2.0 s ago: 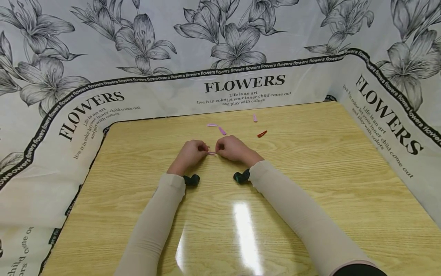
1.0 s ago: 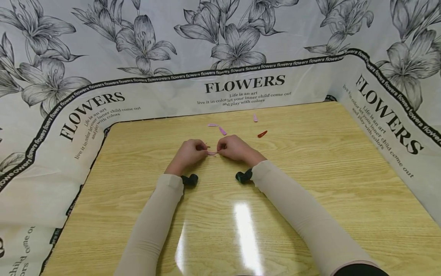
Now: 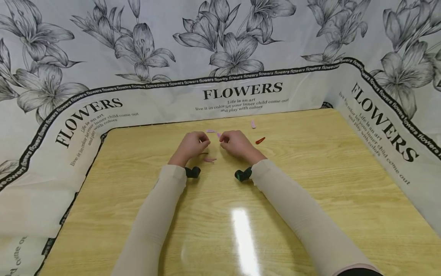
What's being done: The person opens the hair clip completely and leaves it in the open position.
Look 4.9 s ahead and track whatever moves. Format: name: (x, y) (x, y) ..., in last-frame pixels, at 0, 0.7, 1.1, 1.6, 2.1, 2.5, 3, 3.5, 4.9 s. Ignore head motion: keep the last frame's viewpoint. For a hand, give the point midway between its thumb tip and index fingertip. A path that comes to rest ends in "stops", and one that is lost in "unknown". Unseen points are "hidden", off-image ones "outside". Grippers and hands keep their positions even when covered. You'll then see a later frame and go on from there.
left hand: (216, 142) (221, 135) (222, 134) (222, 134) (224, 134) (224, 135) (226, 136) (225, 136) (229, 141)
right hand: (227, 143) (231, 140) (231, 139) (231, 139) (230, 140) (230, 141) (231, 141) (232, 139) (237, 139)

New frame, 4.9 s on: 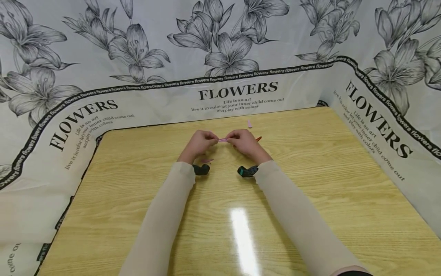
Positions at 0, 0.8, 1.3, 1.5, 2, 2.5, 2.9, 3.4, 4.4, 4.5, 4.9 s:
pink hair clip: (223, 140) (223, 143) (222, 146) (222, 147) (222, 147) (220, 149) stops
left hand: (225, 141) (225, 144) (224, 147) (224, 148) (224, 149) (223, 150) stops
right hand: (233, 139) (233, 142) (233, 145) (232, 145) (231, 145) (231, 148) stops

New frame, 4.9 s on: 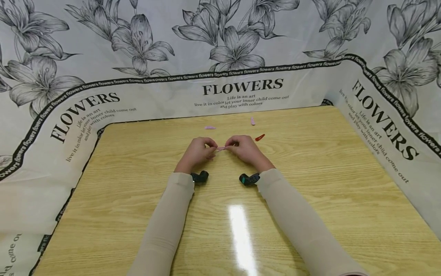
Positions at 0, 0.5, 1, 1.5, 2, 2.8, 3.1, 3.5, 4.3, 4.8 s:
left hand: (224, 148) (223, 151) (223, 151) (223, 151) (222, 149) (220, 143) (218, 139) (214, 136) (212, 133) (211, 132)
right hand: (232, 147) (232, 149) (232, 150) (231, 150) (232, 149) (231, 144) (228, 138) (224, 135) (224, 131) (224, 130)

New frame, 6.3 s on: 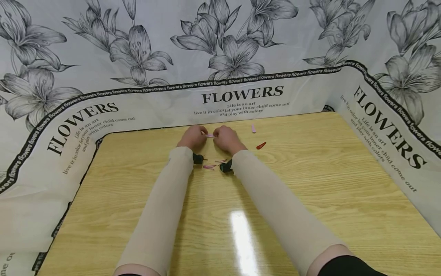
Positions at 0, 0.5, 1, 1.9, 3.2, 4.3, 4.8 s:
light pink hair clip: (209, 136) (209, 136) (210, 138) (211, 139) (218, 140) (223, 147) (221, 153)
left hand: (213, 135) (212, 136) (213, 137) (214, 138) (220, 140) (226, 147) (224, 152)
right hand: (221, 136) (221, 137) (221, 138) (223, 138) (229, 140) (235, 147) (234, 153)

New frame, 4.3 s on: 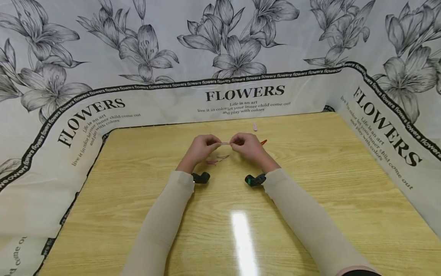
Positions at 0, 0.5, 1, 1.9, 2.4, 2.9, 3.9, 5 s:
light pink hair clip: (225, 143) (224, 148) (224, 150) (224, 151) (224, 154) (225, 155) (228, 162) (228, 165)
left hand: (228, 144) (226, 148) (227, 150) (226, 151) (227, 153) (226, 155) (230, 161) (230, 163)
right hand: (237, 144) (236, 149) (236, 151) (236, 153) (237, 153) (236, 154) (240, 161) (239, 164)

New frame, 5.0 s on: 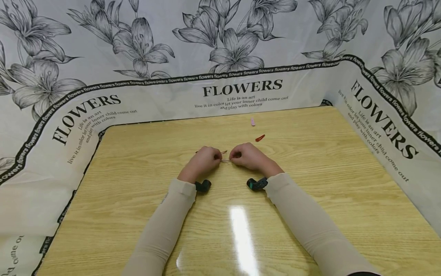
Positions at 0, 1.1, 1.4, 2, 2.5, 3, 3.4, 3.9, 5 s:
left hand: (228, 159) (228, 159) (228, 158) (235, 155) (241, 149) (250, 145) (256, 142) (261, 141) (262, 139)
right hand: (237, 160) (237, 160) (237, 160) (238, 154) (246, 148) (257, 141) (264, 139) (269, 138) (271, 135)

